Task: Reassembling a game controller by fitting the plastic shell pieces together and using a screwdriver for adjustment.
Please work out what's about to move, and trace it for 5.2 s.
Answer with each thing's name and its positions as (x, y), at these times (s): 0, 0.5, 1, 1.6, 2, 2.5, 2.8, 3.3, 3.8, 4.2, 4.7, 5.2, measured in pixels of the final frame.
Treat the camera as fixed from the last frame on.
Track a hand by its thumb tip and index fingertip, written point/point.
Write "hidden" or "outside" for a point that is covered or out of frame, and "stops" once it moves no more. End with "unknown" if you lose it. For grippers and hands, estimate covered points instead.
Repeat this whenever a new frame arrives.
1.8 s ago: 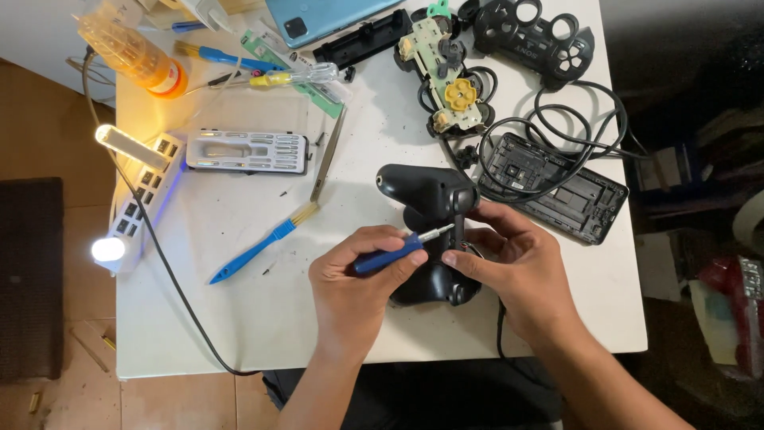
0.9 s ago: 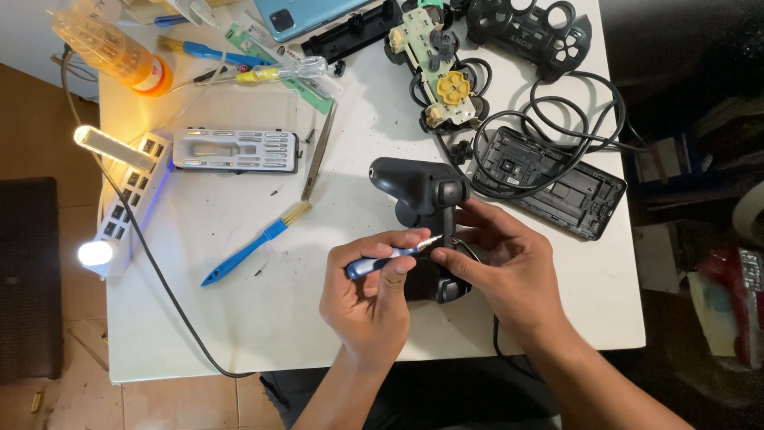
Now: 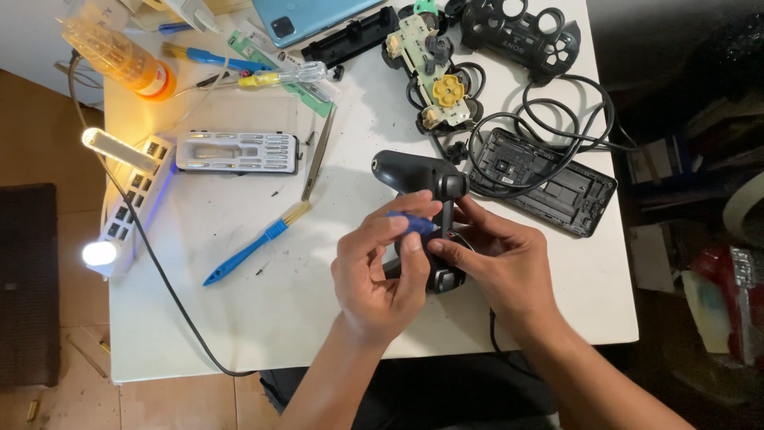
dark blue screwdriver: (417, 225) (427, 234) (424, 233) (426, 235) (432, 236) (420, 232) (428, 246) (426, 219) (433, 234) (425, 251) (444, 242) (434, 242)
left hand: (413, 239)/(402, 224) (444, 252)/(433, 236) (435, 240)/(424, 240) (440, 244)/(408, 241) (462, 265)/(435, 242) (436, 238)/(418, 237) (459, 247)/(437, 259) (443, 227)/(431, 226) (439, 247)/(430, 243) (426, 259)/(428, 238) (455, 242)/(439, 241) (444, 233)/(440, 222)

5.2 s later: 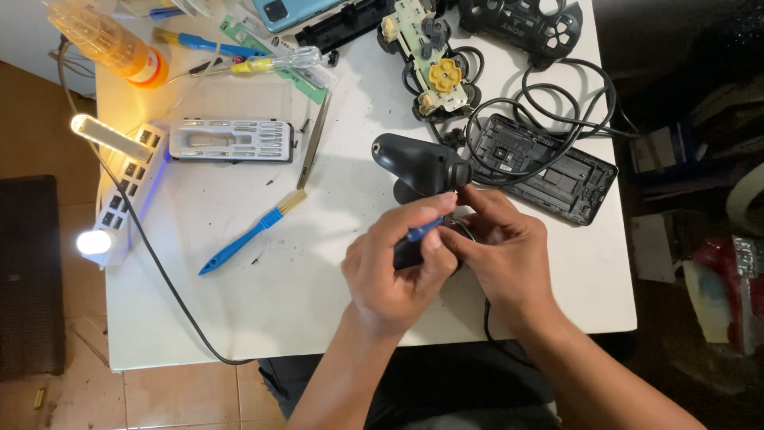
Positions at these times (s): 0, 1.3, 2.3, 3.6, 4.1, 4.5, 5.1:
black wired game controller: (430, 204) (428, 206) (431, 204) (430, 201) (425, 205) (427, 207) (421, 251)
dark blue screwdriver: (427, 228) (428, 217) (430, 219) hidden (486, 236) (428, 214) (336, 225)
left hand: (437, 219)/(433, 207) (437, 218)/(415, 205) (442, 212)/(431, 180) (466, 215)/(449, 203) (484, 243)/(481, 216) (447, 205)/(427, 186) (410, 229)/(379, 172)
right hand: (431, 229)/(457, 175) (425, 230)/(454, 177) (429, 230)/(458, 179) (439, 231)/(460, 182) (446, 238)/(454, 191) (423, 229)/(450, 180) (444, 270)/(445, 227)

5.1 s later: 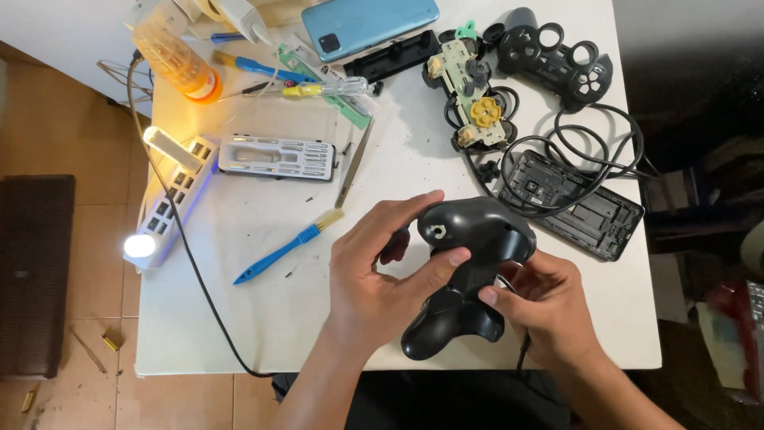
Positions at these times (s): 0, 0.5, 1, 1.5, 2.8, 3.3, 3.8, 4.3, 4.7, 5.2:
black wired game controller: (466, 275) (447, 279) (460, 259) (476, 263) (505, 292) (494, 306) (489, 288) (502, 293) (498, 298) (499, 303)
dark blue screwdriver: (394, 245) (327, 222) (285, 207) (306, 197) (450, 277) (404, 222) (388, 180) (423, 247) (435, 243) (435, 269)
left hand: (463, 253)/(439, 198) (446, 250)/(442, 213) (309, 207)/(291, 219) (302, 206)/(297, 211) (504, 256)/(519, 238) (442, 213)/(440, 209) (397, 201)/(401, 170) (409, 251)/(380, 241) (429, 245)/(403, 235) (428, 268)/(406, 260)
right hand: (481, 294)/(482, 252) (502, 283)/(496, 204) (480, 220)/(476, 190) (500, 238)/(488, 196) (519, 280)/(515, 216) (526, 299)/(516, 226) (518, 271)/(520, 209) (559, 298)/(578, 223) (551, 290)/(568, 220) (562, 309)/(580, 224)

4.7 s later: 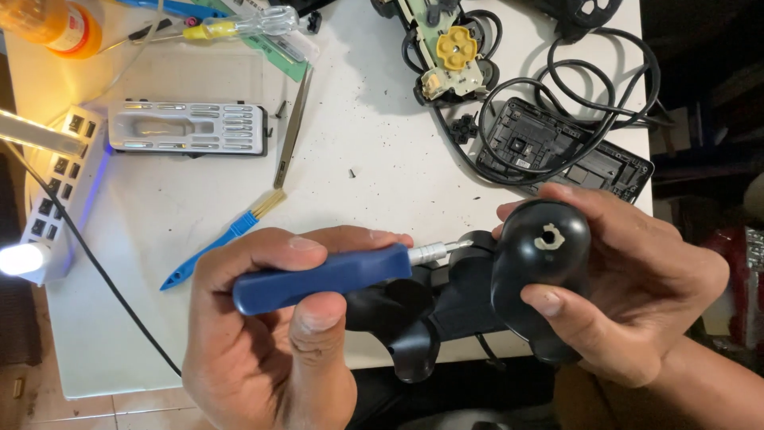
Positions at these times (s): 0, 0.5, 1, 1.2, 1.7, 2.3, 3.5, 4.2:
black wired game controller: (468, 299) (468, 309) (463, 237) (465, 222) (451, 221) (451, 223) (452, 231) (442, 240)
dark blue screwdriver: (352, 271) (355, 309) (199, 139) (253, 126) (351, 167) (356, 170) (413, 154) (398, 149)
left hand: (327, 291)/(312, 253) (334, 320)/(318, 291) (226, 132)/(239, 129) (250, 128)/(253, 126) (363, 182)/(341, 172) (329, 177)/(326, 189) (471, 168)/(452, 193) (463, 165)/(445, 180)
right hand: (533, 289)/(558, 194) (548, 314)/(575, 202) (503, 198)/(519, 125) (503, 179)/(517, 111) (484, 182)/(498, 113) (463, 192)/(484, 114) (468, 210)/(478, 142) (460, 215)/(463, 139)

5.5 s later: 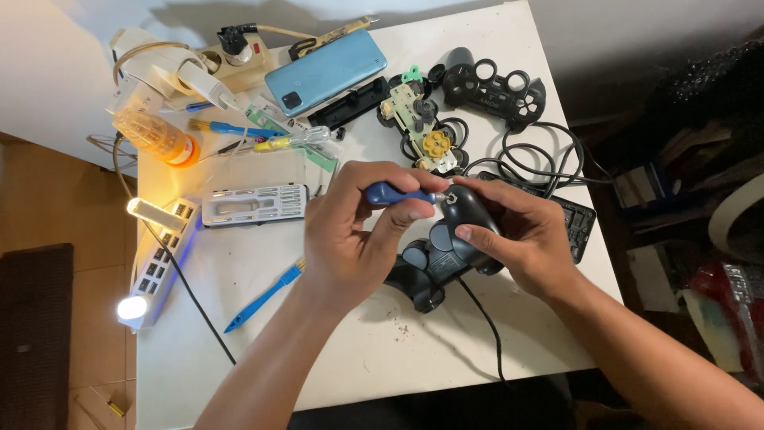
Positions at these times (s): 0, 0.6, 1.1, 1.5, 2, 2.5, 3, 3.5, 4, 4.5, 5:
dark blue screwdriver: (400, 195) (405, 195) (439, 204) (439, 207) (442, 192) (448, 205) (435, 190) (442, 201) (434, 198) (439, 195) (440, 186)
left hand: (422, 202)/(410, 184) (426, 201)/(415, 182) (462, 215)/(435, 156) (465, 213)/(440, 171) (456, 201)/(433, 187) (460, 208)/(459, 178) (475, 210)/(440, 197) (474, 206)/(435, 193) (461, 200)/(441, 179) (470, 201)/(438, 178) (468, 203)/(457, 187)
right hand: (459, 232)/(456, 185) (459, 232)/(459, 183) (463, 226)/(460, 180) (458, 223)/(452, 186) (458, 231)/(455, 188) (461, 225)/(454, 186) (458, 229)/(455, 187) (456, 230)/(451, 192) (452, 232)/(447, 191) (451, 231)/(447, 190) (450, 231)/(447, 215)

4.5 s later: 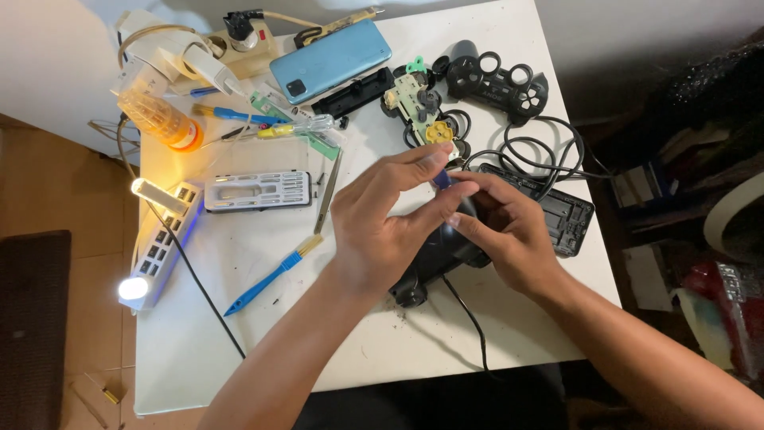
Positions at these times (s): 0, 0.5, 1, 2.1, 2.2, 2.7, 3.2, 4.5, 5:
left hand: (472, 186)/(441, 161) (469, 189)/(460, 171) (458, 190)/(456, 167) (458, 175)/(447, 153) (448, 166)/(433, 131) (448, 175)/(433, 134) (458, 175)/(430, 134) (467, 180)/(454, 160) (452, 191)/(462, 165)
right hand: (451, 219)/(448, 178) (450, 218)/(448, 203) (452, 214)/(442, 181) (458, 214)/(459, 173) (459, 216)/(458, 175) (461, 219)/(459, 174) (463, 217)/(460, 174) (466, 215)/(467, 171) (462, 219)/(456, 182)

